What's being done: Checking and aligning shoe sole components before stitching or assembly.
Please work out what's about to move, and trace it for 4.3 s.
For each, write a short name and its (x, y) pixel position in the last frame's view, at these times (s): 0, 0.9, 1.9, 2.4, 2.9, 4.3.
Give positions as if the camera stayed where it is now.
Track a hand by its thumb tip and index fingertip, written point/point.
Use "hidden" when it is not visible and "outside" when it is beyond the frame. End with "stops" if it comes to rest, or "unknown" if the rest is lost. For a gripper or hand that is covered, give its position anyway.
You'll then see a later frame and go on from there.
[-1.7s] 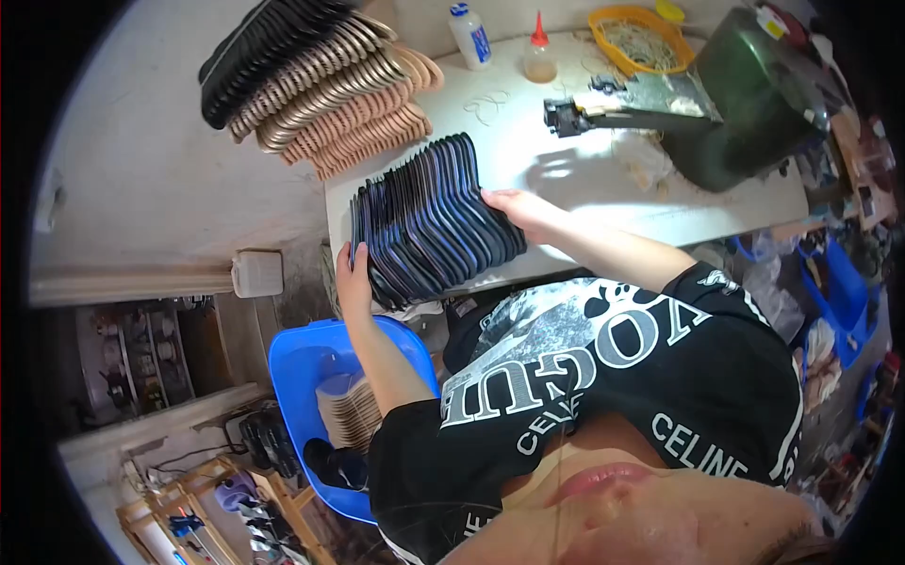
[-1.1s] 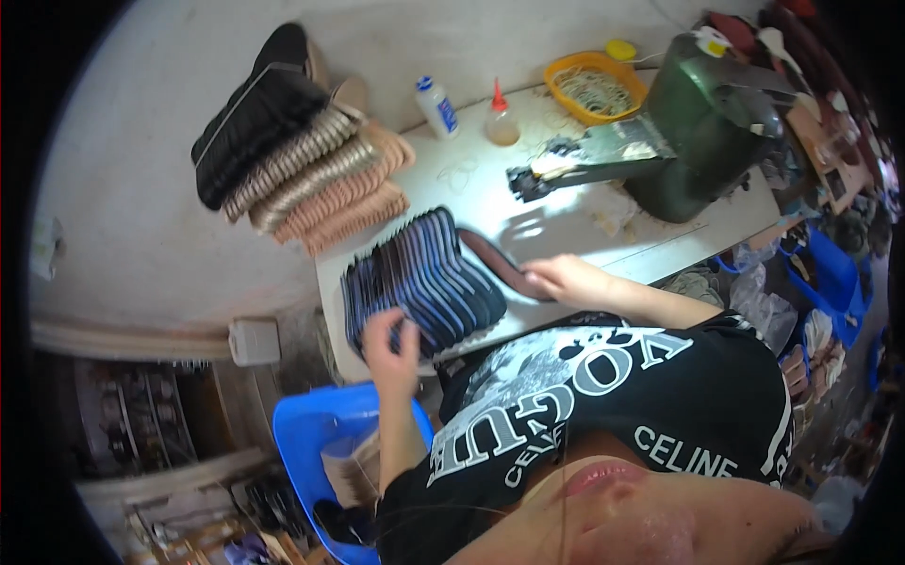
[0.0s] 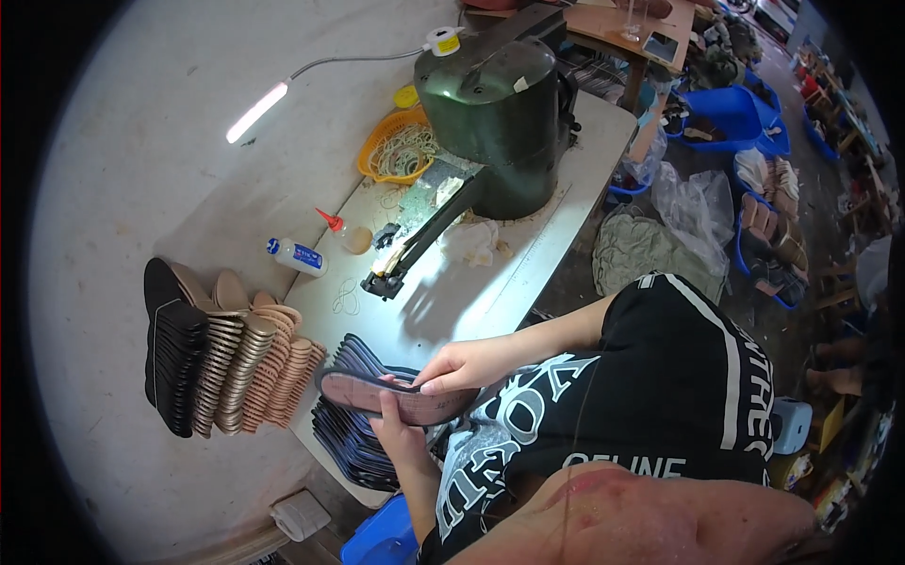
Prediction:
pink insole with black edging: (396, 400) (395, 332) (387, 272) (376, 275) (368, 276) (404, 287)
left hand: (378, 399)/(379, 380) (396, 316)/(369, 313) (362, 239)/(366, 244) (381, 281)/(371, 265) (371, 269)/(366, 272) (371, 267)/(368, 296)
right hand: (426, 389)/(416, 390) (410, 332)/(417, 336) (424, 298)/(417, 312) (396, 280)/(393, 297) (393, 272)/(390, 293) (450, 324)/(451, 332)

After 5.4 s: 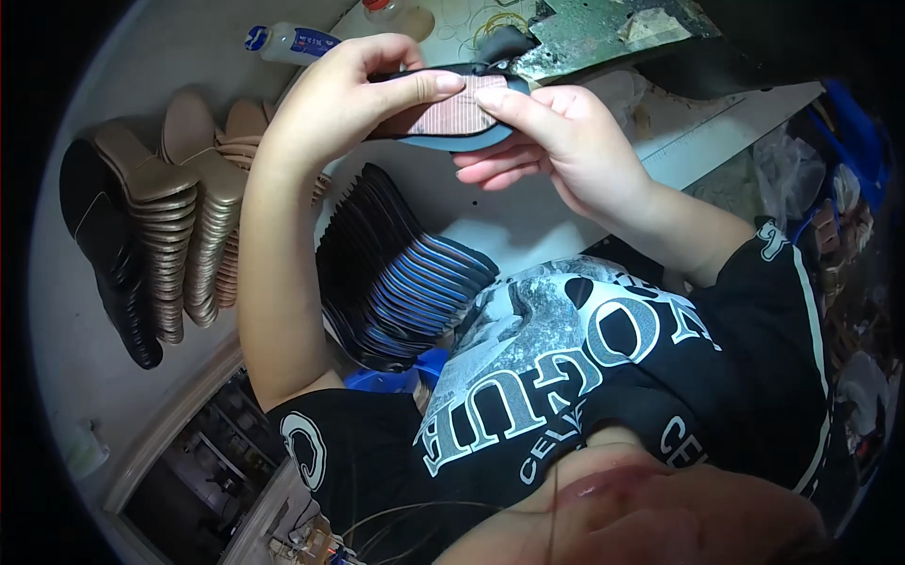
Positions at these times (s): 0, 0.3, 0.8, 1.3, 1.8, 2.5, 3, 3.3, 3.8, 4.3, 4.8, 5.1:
pink insole with black edging: (431, 110) (422, 146) (539, 188) (512, 135) (465, 189) (486, 179) stops
left hand: (460, 98)/(426, 96) (447, 80)/(425, 111) (449, 83)/(443, 148) (407, 59)/(407, 128) (310, 281)/(285, 259) (398, 339)/(361, 320) (410, 310)/(384, 296) (417, 306)/(362, 283) (421, 314)/(369, 300) (403, 294)/(368, 289) (424, 296)/(401, 285) (448, 292)/(426, 276)
right hand: (495, 94)/(470, 140) (491, 86)/(461, 116) (529, 186)/(511, 170) (557, 156)/(534, 145) (501, 218)/(493, 169) (439, 268)/(431, 243) (448, 249)/(441, 221) (471, 258)/(439, 228) (489, 243)/(456, 229) (460, 263)/(445, 243) (452, 323)/(424, 255) (473, 336)/(438, 270)

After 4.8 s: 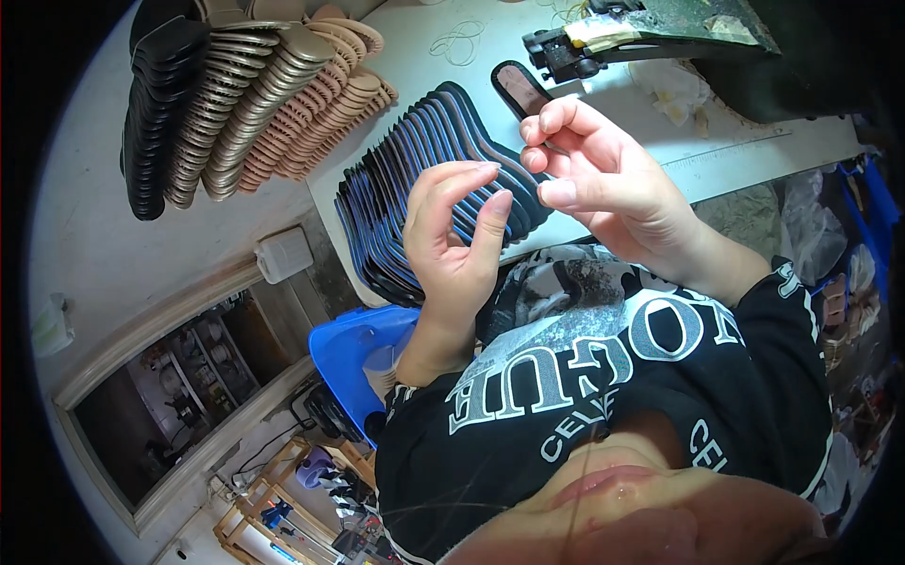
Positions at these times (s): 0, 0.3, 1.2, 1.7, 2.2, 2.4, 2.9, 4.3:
pink insole with black edging: hidden hidden (528, 170) (560, 173) (571, 211) (563, 192) (546, 156) (580, 54)
left hand: (507, 195)/(489, 174) (528, 202)/(513, 177) (516, 184)/(510, 166) (475, 160)/(432, 140) (543, 157)/(553, 138) (549, 146)/(536, 116) (581, 146)/(523, 109) outside
right hand: (560, 197)/(540, 134) (583, 212)/(562, 140) (537, 174)/(535, 161) (583, 200)/(577, 185) (574, 224)/(564, 227) (581, 208)/(559, 216) (577, 200)/(597, 192) (623, 110)/(585, 114)

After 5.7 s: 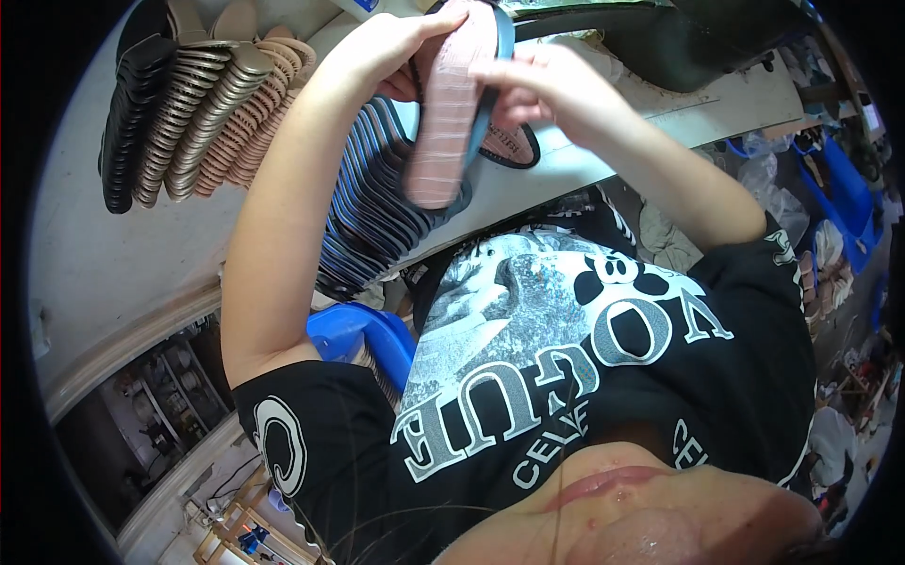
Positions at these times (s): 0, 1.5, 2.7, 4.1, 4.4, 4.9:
pink insole with black edging: (454, 99) (471, 26) (496, 109) (467, 142) (472, 137) (474, 135)
left hand: (465, 9)/(436, 57) (463, 16)/outside (471, 18)/(447, 55) (429, 112)/(463, 97) (462, 121)/(466, 119) (446, 120)/(462, 121)
right hand: (485, 70)/(483, 85) (478, 18)/(461, 41) (496, 56)/(490, 71) (498, 132)/(496, 117) (505, 145)/(518, 136) (496, 134)/(491, 127)

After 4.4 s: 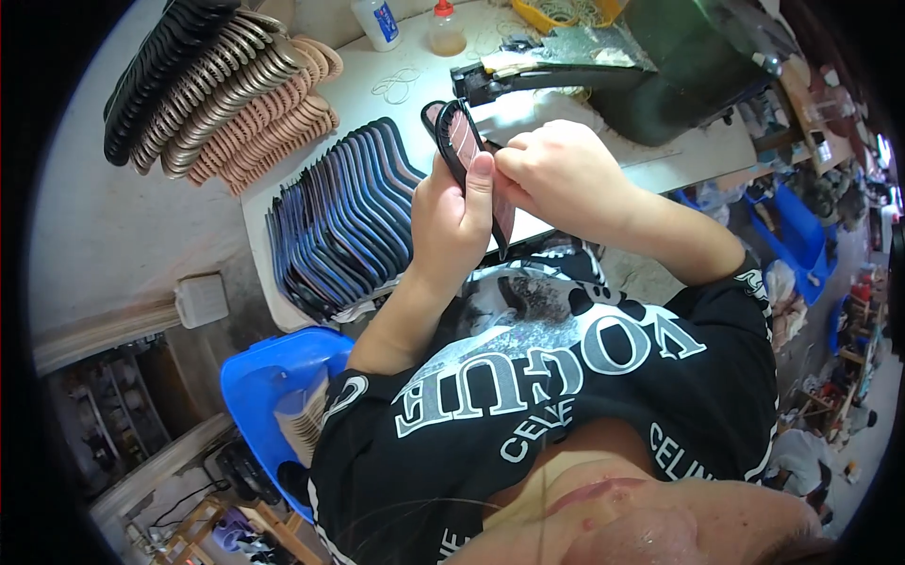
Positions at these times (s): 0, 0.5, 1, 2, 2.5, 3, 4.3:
pink insole with black edging: (478, 177) (479, 175) (472, 170) (506, 83) (467, 155) (454, 165) (469, 177)
left hand: (484, 157)/(478, 158) (467, 155)/(474, 159) (461, 150)/(461, 150) (473, 32)/(453, 45) (368, 416)/(390, 380) (300, 528)/(406, 564) (405, 152)/(380, 145)
right hand: (511, 187)/(524, 180) (509, 175)/(503, 168) (500, 164)/(510, 155) (535, 87)/(514, 93) (490, 180)/(487, 177) (488, 190)/(479, 166) (478, 164)/(473, 152)

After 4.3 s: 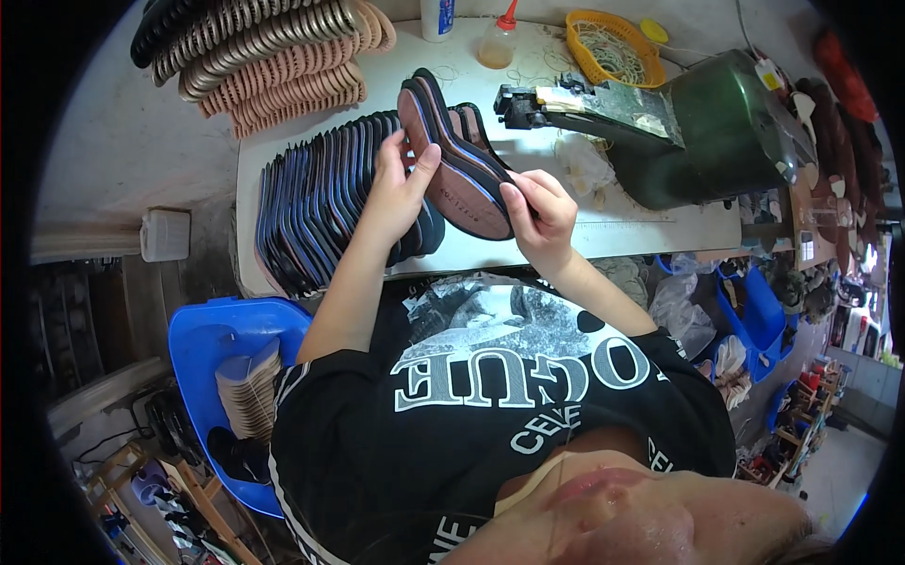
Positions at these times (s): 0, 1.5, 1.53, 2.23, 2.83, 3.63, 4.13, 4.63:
pink insole with black edging: (460, 148) (505, 141) (506, 142) (529, 128) (525, 126) (525, 124) (522, 109) (503, 97)
pink insole with black edging: (447, 177) (387, 145) stops
left hand: (434, 152)/(405, 135) (534, 148)/(514, 109) (533, 134)/(511, 100) (533, 77)/(518, 76) (526, 78)/(511, 76) (519, 65)/(496, 76) (530, 75)/(513, 36) (518, 88)/(503, 75)
right hand: (505, 187)/(504, 175) (518, 158)/(516, 173) (519, 163)/(513, 173) (561, 160)/(539, 152) (560, 161)/(537, 153) (546, 177)/(523, 181) (542, 134)/(519, 139) (562, 99)/(517, 116)

